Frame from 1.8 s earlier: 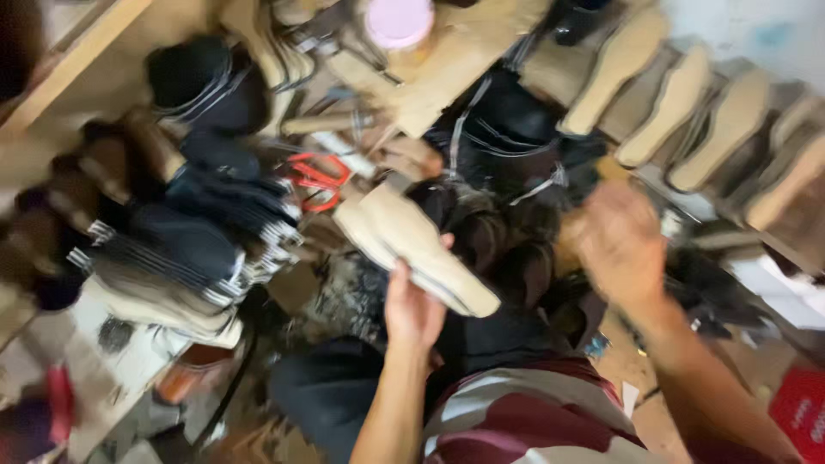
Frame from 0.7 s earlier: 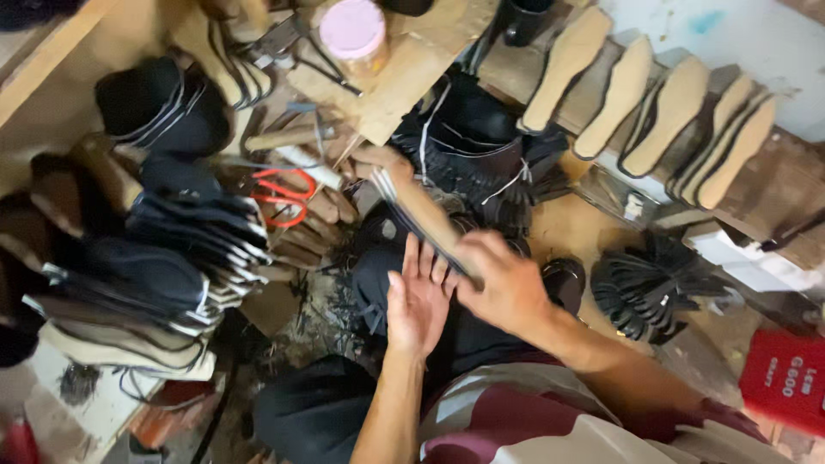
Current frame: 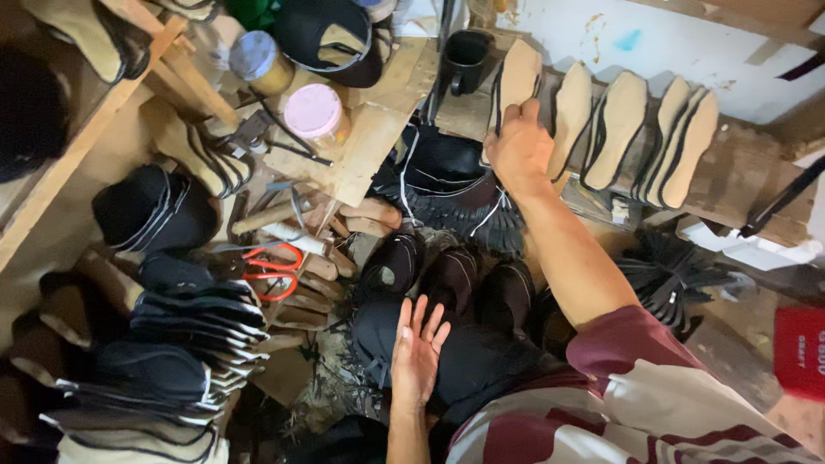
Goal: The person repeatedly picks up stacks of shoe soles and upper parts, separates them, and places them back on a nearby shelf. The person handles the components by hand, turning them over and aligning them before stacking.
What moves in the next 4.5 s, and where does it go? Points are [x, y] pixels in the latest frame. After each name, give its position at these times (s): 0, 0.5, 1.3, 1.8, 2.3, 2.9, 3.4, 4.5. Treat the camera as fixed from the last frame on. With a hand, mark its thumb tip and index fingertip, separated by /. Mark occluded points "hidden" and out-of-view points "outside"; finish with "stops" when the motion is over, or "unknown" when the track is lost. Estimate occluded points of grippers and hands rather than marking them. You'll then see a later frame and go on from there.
black-backed tan insole: [178, 272] [178, 272] [178, 272] [178, 272] [151, 259] [281, 349] [303, 350] [710, 118]
left hand: [404, 327]/[407, 299] [405, 322]/[408, 293] [421, 308]/[422, 278] [363, 355]/[362, 322] [269, 429]/[265, 386] [245, 384]/[232, 354] [267, 375]/[273, 340] [461, 313]/[460, 300]
right hand: [489, 137]/[510, 117] [557, 165]/[577, 142] [557, 138]/[571, 122] [263, 276]/[261, 256] [177, 262]/[180, 246] [343, 344]/[326, 320] [379, 352]/[364, 342] [708, 167]/[711, 156]

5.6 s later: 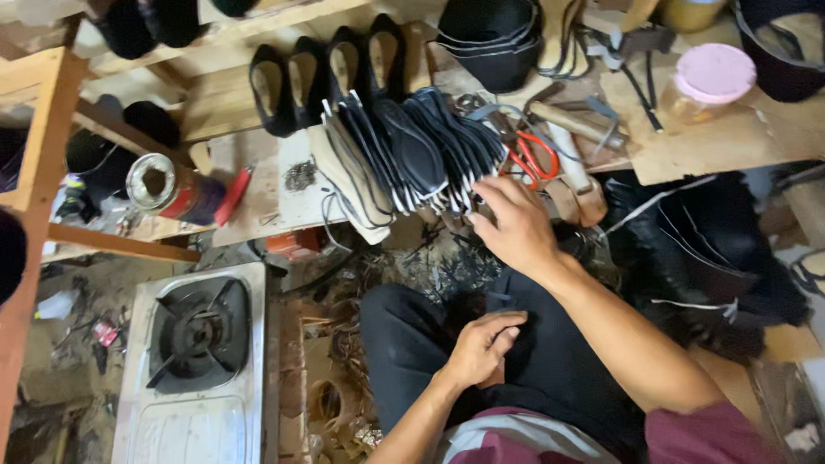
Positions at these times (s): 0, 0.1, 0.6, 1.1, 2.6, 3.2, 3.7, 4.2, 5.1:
black-backed tan insole: [410, 144] [410, 144] [514, 224] [569, 271] hidden hidden hidden hidden hidden
stack of black-backed tan insoles: [462, 139] [462, 139] [462, 139] [462, 139] [462, 139] [462, 139] [438, 144] [440, 136] [578, 397]
left hand: [515, 332]/[524, 320] [497, 326]/[505, 314] [410, 282]/[434, 251] [514, 331]/[509, 309] [564, 353]/[568, 335] [497, 350]/[500, 333] [466, 350]/[469, 332] [483, 348]/[486, 331] [509, 421]/[537, 353]
right hand: [476, 217]/[477, 187] [445, 201]/[440, 168] [573, 179]/[569, 169] [615, 231]/[616, 221] outside [487, 182]/[506, 149] [440, 182]/[466, 140] [441, 191]/[450, 140] [616, 361]/[577, 356]

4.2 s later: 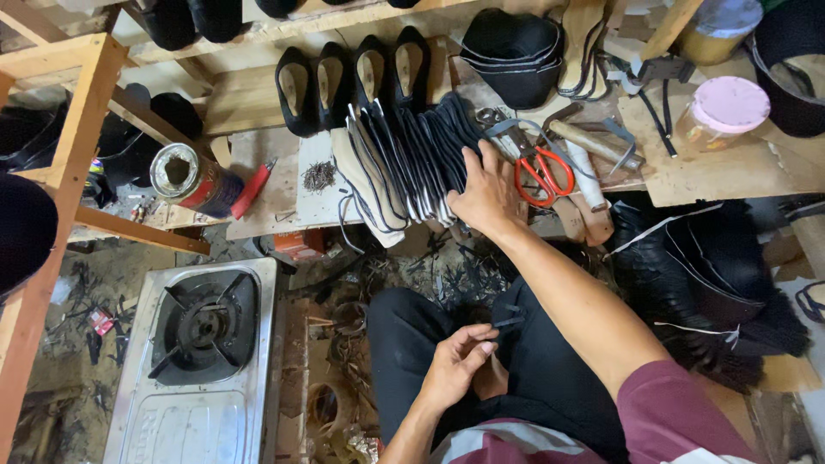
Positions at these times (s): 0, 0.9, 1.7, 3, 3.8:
stack of black-backed tan insoles: [458, 144] [572, 397] [471, 306] [471, 310] [475, 323]
tan insole with black edging: hidden hidden [516, 308] outside outside
left hand: [487, 346]/[491, 330] [511, 413]/[541, 350] [493, 339]/[505, 309] [530, 376]/[540, 335] [531, 382]/[542, 346]
right hand: [457, 194]/[469, 148] [615, 361]/[577, 356] [545, 366]/[549, 326] [762, 436]/[814, 436] outside

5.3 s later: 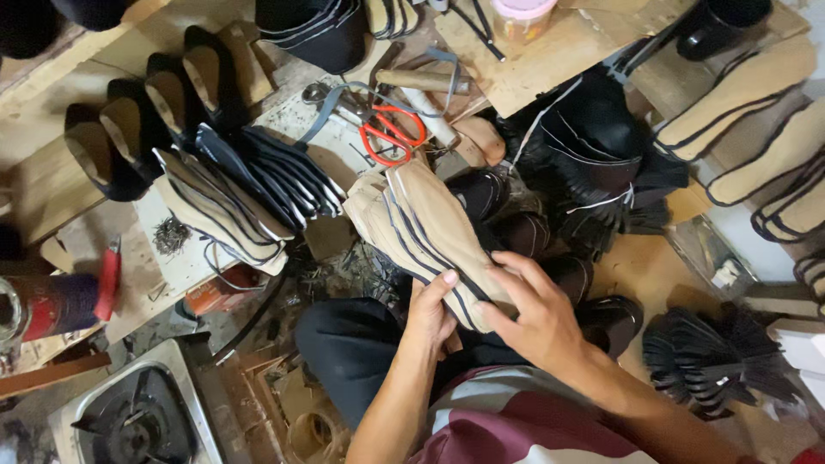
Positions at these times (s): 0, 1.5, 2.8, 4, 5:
stack of black-backed tan insoles: [412, 245] [420, 271] [415, 250] [477, 266] [490, 277]
tan insole with black edging: [449, 232] [812, 148] [777, 160] stops
tan insole with black edging: hidden hidden [465, 240] [658, 212] outside
left hand: [451, 274]/[449, 245] [444, 294]/[445, 257] [425, 262]/[449, 242] [496, 284]/[498, 253] [503, 294]/[505, 266]
right hand: [484, 308]/[492, 268] [760, 188]/[801, 175] [503, 287]/[502, 262] [615, 277]/[652, 246] outside

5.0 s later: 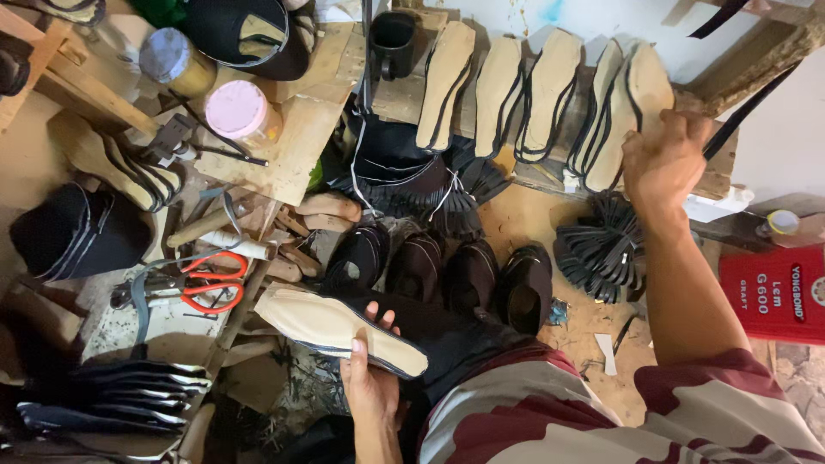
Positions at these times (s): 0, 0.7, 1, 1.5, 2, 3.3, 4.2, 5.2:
stack of black-backed tan insoles: [342, 330] [346, 326] [345, 331] [338, 330] [342, 326] [299, 322] [310, 309] [321, 328]
tan insole with black edging: [644, 103] [610, 98] [571, 89] [560, 80] [496, 82] [479, 86] stops
tan insole with black edging: hidden hidden hidden hidden hidden [332, 286] [332, 254] hidden
left hand: [355, 337]/[355, 310] [361, 334]/[364, 310] [361, 337]/[363, 314] [354, 336]/[358, 314] [360, 332]/[362, 310] [331, 327]/[323, 300] [350, 329]/[330, 299] [322, 336]/[311, 303]
right hand: [638, 143]/[663, 120] [622, 137]/[639, 101] [576, 131]/[592, 96] [559, 118]/[576, 85] [504, 121]/[515, 87] [387, 289]/[376, 267] [369, 299]/[362, 261] [387, 377]/[353, 342]

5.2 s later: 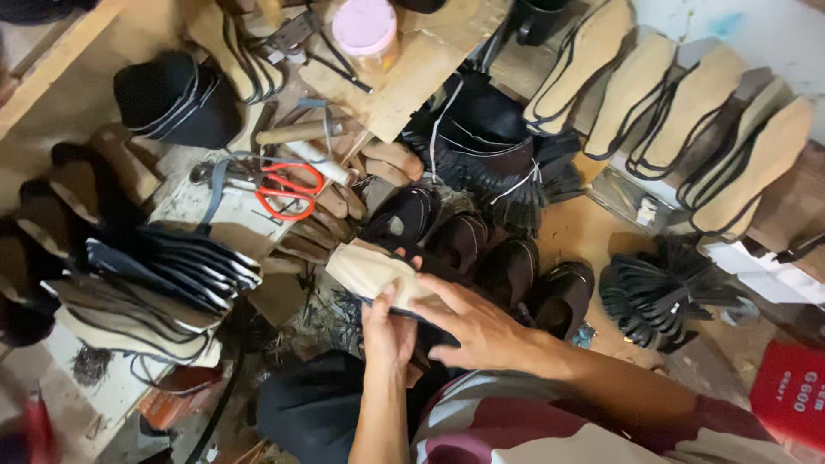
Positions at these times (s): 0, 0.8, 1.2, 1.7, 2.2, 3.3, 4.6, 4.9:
stack of black-backed tan insoles: [387, 281] [390, 273] [391, 275] [393, 272] [396, 274] [409, 281] [592, 63] [603, 38]
left hand: [390, 290]/[381, 253] [335, 277]/[373, 238] [333, 273]/[370, 242] [345, 269]/[376, 243] [364, 264]/[375, 245] [352, 268]/[388, 235] [387, 273]/[384, 250] [389, 270]/[385, 249]
right hand: [437, 352]/[417, 306] [439, 303]/[439, 269] [473, 256]/[468, 239] [446, 295]/[443, 268] [445, 297]/[442, 268] [432, 288]/[426, 260] [562, 120]/[586, 94] [571, 82]/[604, 66]

